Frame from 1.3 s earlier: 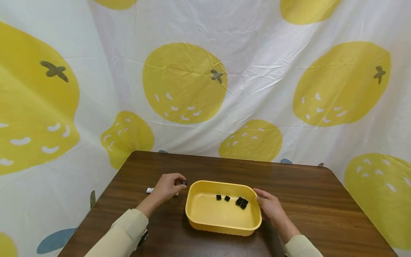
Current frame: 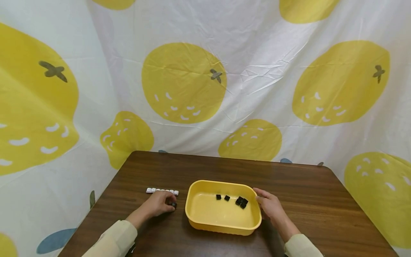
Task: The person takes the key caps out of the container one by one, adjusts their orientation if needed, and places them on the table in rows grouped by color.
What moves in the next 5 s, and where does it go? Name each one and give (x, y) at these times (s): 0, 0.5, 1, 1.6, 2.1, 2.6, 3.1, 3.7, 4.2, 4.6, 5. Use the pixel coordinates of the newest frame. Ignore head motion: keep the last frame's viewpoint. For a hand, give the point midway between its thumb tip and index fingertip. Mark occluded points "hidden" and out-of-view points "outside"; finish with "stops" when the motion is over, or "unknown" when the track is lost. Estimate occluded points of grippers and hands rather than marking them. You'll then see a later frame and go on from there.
left hand: (179, 201) (199, 182) (221, 192) (219, 197) (221, 195) (221, 191) (221, 190) (218, 198) (219, 199) (220, 192) (220, 187)

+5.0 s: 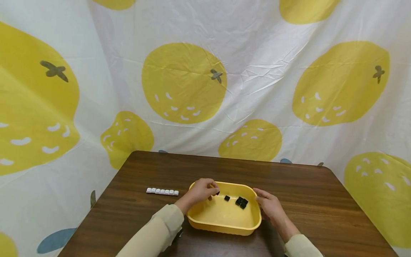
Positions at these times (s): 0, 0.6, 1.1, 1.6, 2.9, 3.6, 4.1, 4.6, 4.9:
black key cap: (217, 193) (190, 185) (168, 199) (168, 205) hidden (169, 206) stops
left hand: (220, 187) (195, 183) (173, 196) (173, 202) (220, 189) (226, 195) (226, 199) (224, 196) (224, 195)

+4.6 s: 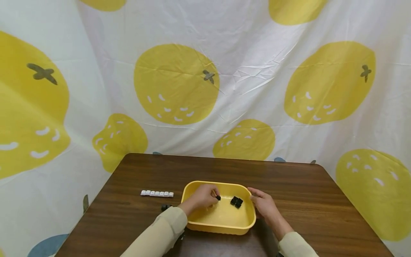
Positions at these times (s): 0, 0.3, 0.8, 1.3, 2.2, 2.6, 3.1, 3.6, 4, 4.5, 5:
black key cap: (218, 198) (217, 196) (217, 196) (209, 189) (179, 186) (159, 194) (157, 205) stops
left hand: (219, 196) (219, 195) (220, 192) (212, 187) (183, 183) (166, 191) (163, 202) (164, 204) (164, 203) (189, 190) (230, 196)

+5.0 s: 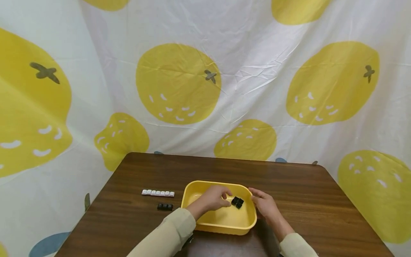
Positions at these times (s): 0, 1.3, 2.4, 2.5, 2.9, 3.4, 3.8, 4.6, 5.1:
black key cap: (234, 203) (226, 202) (223, 199) (222, 198) (218, 195) (214, 190) (207, 186) (179, 186) (165, 190)
left hand: (231, 196) (227, 199) (225, 196) (224, 196) (221, 192) (215, 188) (209, 185) (184, 184) (169, 187)

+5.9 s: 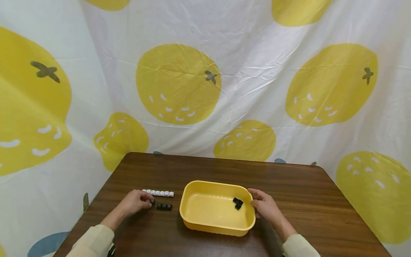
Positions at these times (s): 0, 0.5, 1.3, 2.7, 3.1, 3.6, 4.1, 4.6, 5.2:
black key cap: (238, 207) (238, 207) (238, 207) (238, 207) (234, 208) (231, 208) (230, 208) (225, 199) (224, 195)
left hand: (158, 199) (160, 202) (161, 197) (238, 200) (234, 204) (231, 203) (230, 203) (226, 196) (225, 191)

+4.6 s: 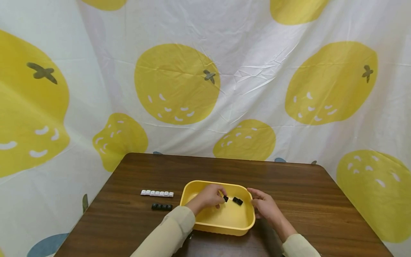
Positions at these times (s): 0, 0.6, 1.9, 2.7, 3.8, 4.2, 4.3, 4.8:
black key cap: (225, 198) (223, 195) (199, 184) (160, 188) (149, 205) (149, 206) (149, 206) hidden
left hand: (226, 196) (225, 191) (202, 182) (165, 186) (155, 202) (156, 200) (157, 196) (192, 181)

